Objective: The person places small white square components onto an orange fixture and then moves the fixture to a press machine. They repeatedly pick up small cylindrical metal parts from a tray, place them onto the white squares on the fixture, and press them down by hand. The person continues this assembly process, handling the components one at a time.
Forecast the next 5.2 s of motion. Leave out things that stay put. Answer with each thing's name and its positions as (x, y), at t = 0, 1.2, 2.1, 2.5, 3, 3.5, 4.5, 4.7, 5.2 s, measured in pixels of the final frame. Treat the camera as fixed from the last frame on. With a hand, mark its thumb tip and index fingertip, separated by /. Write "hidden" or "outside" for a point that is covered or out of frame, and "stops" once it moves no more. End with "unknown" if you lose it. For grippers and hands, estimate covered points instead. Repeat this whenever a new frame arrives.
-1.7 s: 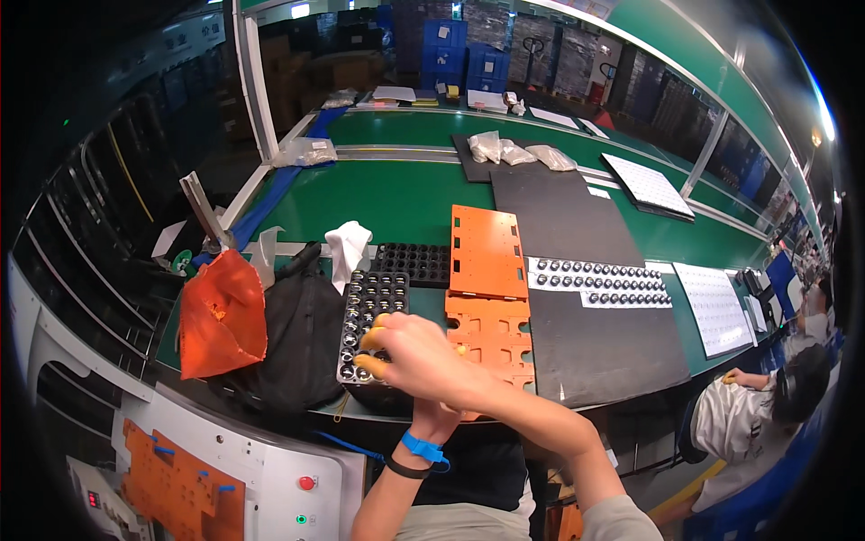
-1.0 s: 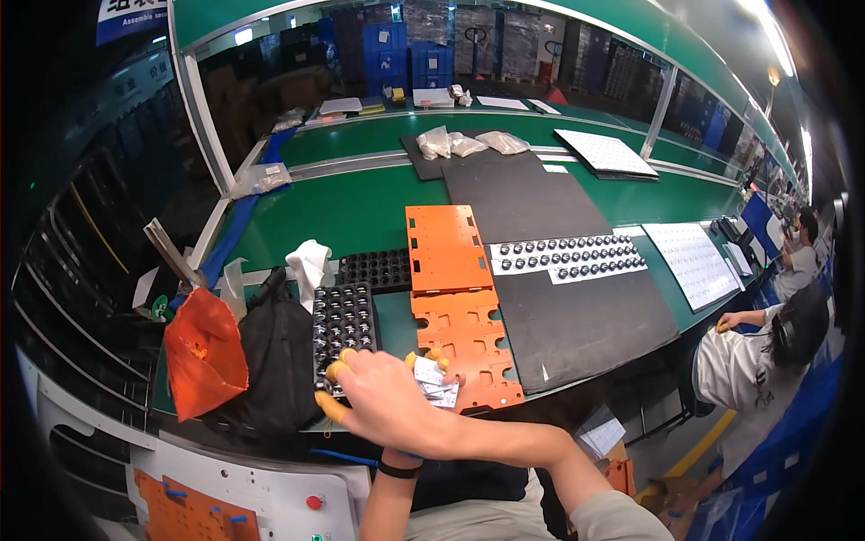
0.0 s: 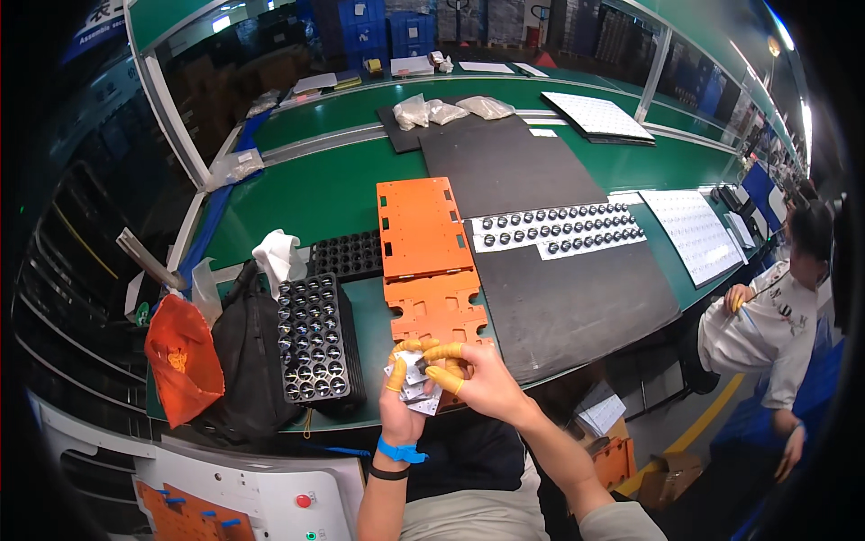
stack of white square plates: (419, 391) (418, 397) (437, 385) (421, 380) (421, 383) stops
white square plate: (409, 367) (410, 377) (464, 321) (478, 293) (470, 301) stops
left hand: (394, 357)/(416, 344) (402, 358)/(413, 349) (417, 348)/(428, 330) (399, 348)/(415, 332) (401, 351)/(418, 333) (400, 355)/(421, 339) stops
right hand: (430, 373)/(424, 359) (434, 381)/(429, 364) (474, 318)/(480, 318) (489, 287)/(496, 298) (476, 295)/(497, 312) (498, 214)/(503, 226) (477, 220)/(482, 219) (479, 226)/(478, 221) (488, 224)/(481, 222)

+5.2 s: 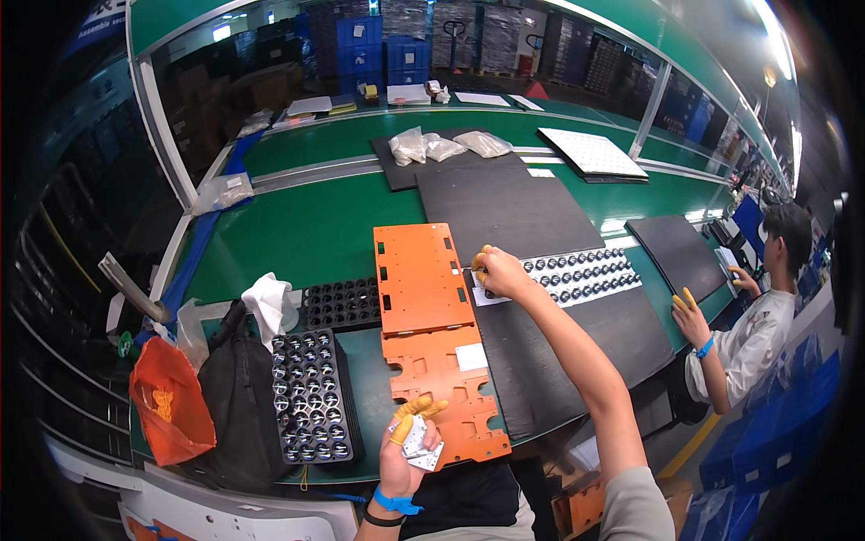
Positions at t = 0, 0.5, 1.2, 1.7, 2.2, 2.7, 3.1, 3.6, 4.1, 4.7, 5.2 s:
stack of white square plates: (421, 446) (422, 446) (421, 447) (420, 442) (416, 448) (412, 468) (410, 477) (421, 488) (417, 491) (405, 479) (409, 478)
small dark cylindrical part: hidden hidden hidden hidden hidden hidden hidden hidden (361, 429) (441, 457) (437, 455)
right hand: (485, 271)/(478, 268) (482, 272)/(478, 267) (487, 295)/(489, 285) (451, 333)/(452, 308) (423, 458)/(413, 421) (415, 466)/(407, 424) (379, 458)/(380, 422) (293, 420)/(311, 404) (369, 439)/(362, 416) (453, 469)/(436, 446) (447, 464)/(434, 440)

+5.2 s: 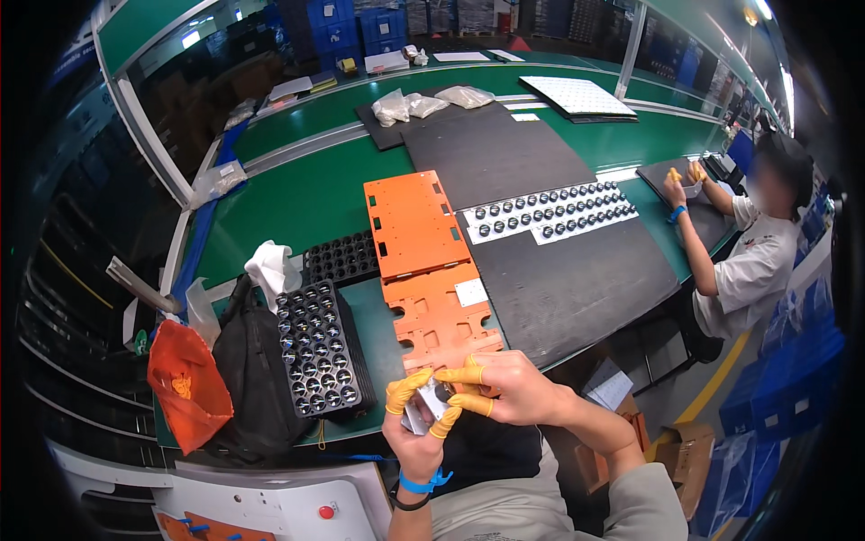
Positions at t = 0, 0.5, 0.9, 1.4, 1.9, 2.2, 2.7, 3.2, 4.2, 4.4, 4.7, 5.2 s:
stack of white square plates: (418, 418) (419, 405) (458, 404) (448, 395) (431, 405) (427, 414) (426, 437) (427, 429) (433, 433) (433, 432) (435, 432) (444, 426)
white square plate: (432, 398) (436, 383) (487, 342) (481, 324) stops
white square plate: hidden hidden hidden hidden hidden hidden hidden hidden (437, 414) (434, 409) (437, 406) (444, 396)
small dark cylindrical part: (443, 391) (448, 379) (490, 326) hidden hidden hidden hidden hidden hidden hidden hidden hidden
small dark cylindrical part: hidden hidden hidden hidden hidden hidden hidden (394, 364) (448, 412) (448, 411) (450, 411) (455, 398)
left hand: (465, 408)/(427, 376) (457, 395)/(424, 359) (463, 372)/(458, 340) (445, 364)/(448, 341) (391, 386)/(421, 363) (392, 385)/(417, 375) (385, 399)/(421, 395) (401, 404)/(433, 387) (435, 425)/(432, 385) (433, 414)/(430, 381) (435, 412)/(434, 381) (442, 398)/(438, 373)
right hand: (455, 400)/(439, 374) (462, 396)/(452, 368) (494, 337)/(495, 320) (488, 324)/(500, 332) (478, 325)/(507, 316) (356, 340)/(378, 323) (301, 360)/(310, 346) (396, 383)/(402, 352) (464, 423)/(452, 398) (463, 421)/(450, 395) (468, 420)/(453, 395) (469, 416)/(457, 387)

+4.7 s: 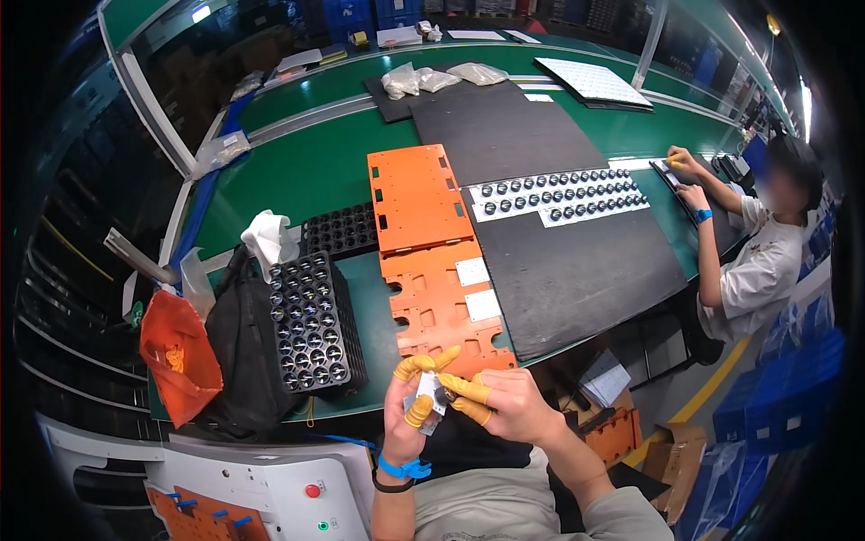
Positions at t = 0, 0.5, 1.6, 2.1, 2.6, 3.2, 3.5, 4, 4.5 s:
stack of white square plates: (426, 417) (436, 410) (444, 392) (445, 386) hidden hidden hidden hidden hidden
white square plate: (430, 390) (437, 379) (493, 343) (494, 343) (492, 339) (494, 343) stops
left hand: (426, 396)/(428, 362) (435, 382)/(433, 354) (430, 348)/(452, 323) (434, 344)/(457, 323) (508, 373)/(505, 354) (496, 372)/(482, 345) (495, 382)/(482, 357) (497, 388)/(484, 360) (498, 390)/(487, 362)
right hand: (461, 406)/(447, 379) (462, 402)/(451, 370) (496, 342)/(525, 353) (513, 339)/(519, 347) (500, 341)/(518, 355) (494, 341)/(518, 358) (497, 344)/(514, 359) (500, 349)/(522, 361) (530, 348)/(526, 358)

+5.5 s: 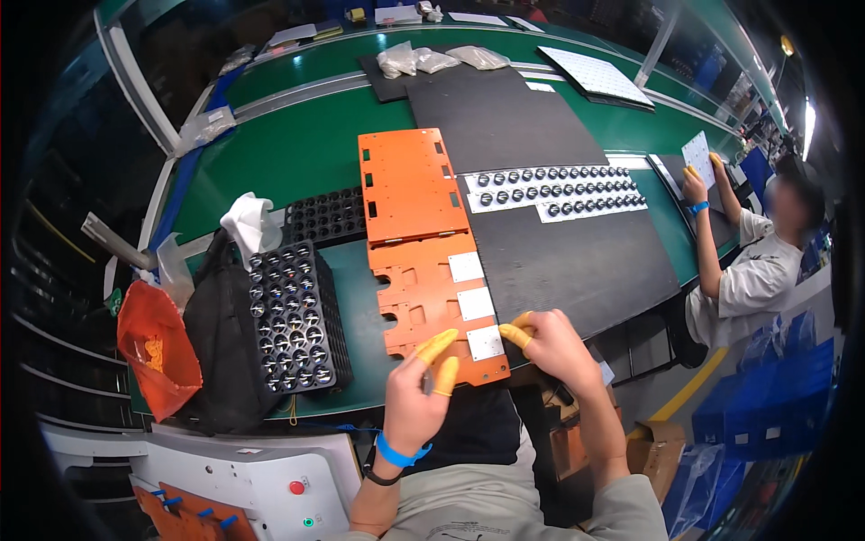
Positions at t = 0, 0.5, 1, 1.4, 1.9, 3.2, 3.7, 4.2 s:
stack of white square plates: hidden (409, 395) (395, 376) (396, 386) (397, 399) hidden hidden (426, 403)
left hand: (452, 362)/(448, 338) (380, 350)/(405, 333) (375, 355)/(400, 331) (371, 367)/(389, 344) (372, 371)/(396, 357) (409, 384)/(431, 350) (410, 375)/(437, 361) (401, 368)/(431, 362)
right hand: (503, 335)/(509, 332) (433, 408)/(411, 385) (412, 389)/(399, 370) (308, 345)/(303, 314) (259, 308)/(284, 291) (444, 392)/(433, 359) (445, 396)/(431, 371) (434, 401)/(422, 364)

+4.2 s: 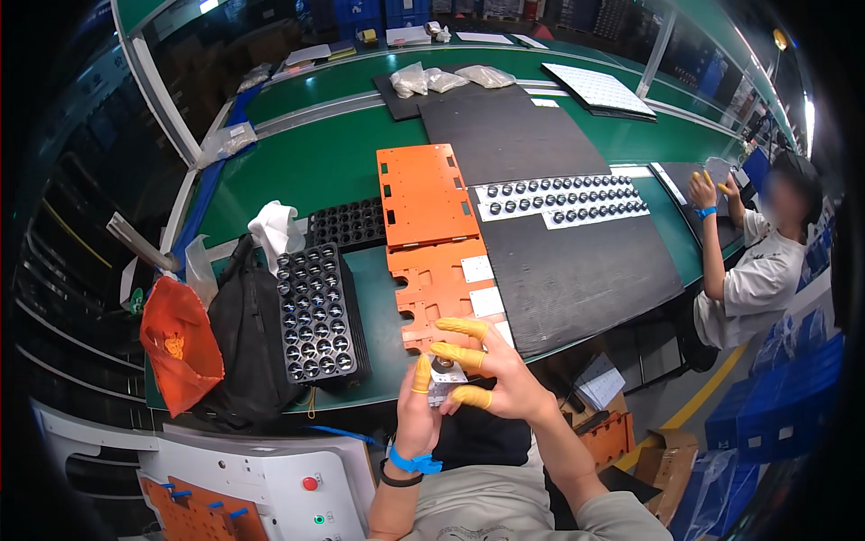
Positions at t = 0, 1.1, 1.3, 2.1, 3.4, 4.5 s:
stack of white square plates: (441, 394) (399, 385) (398, 382) hidden (403, 435) (403, 443)
white square plate: (445, 375) (418, 364) (414, 361) (415, 356) hidden (418, 354)
left hand: (417, 360)/(446, 355) (413, 364)/(404, 360) (410, 362)/(402, 361) (413, 363)/(399, 367) (412, 440)/(421, 417) (379, 425)/(398, 388)
right hand: (448, 388)/(437, 352) (455, 379)/(447, 350) (451, 385)/(444, 359) (450, 384)/(445, 362) (296, 299)/(310, 288) (426, 423)/(408, 396)

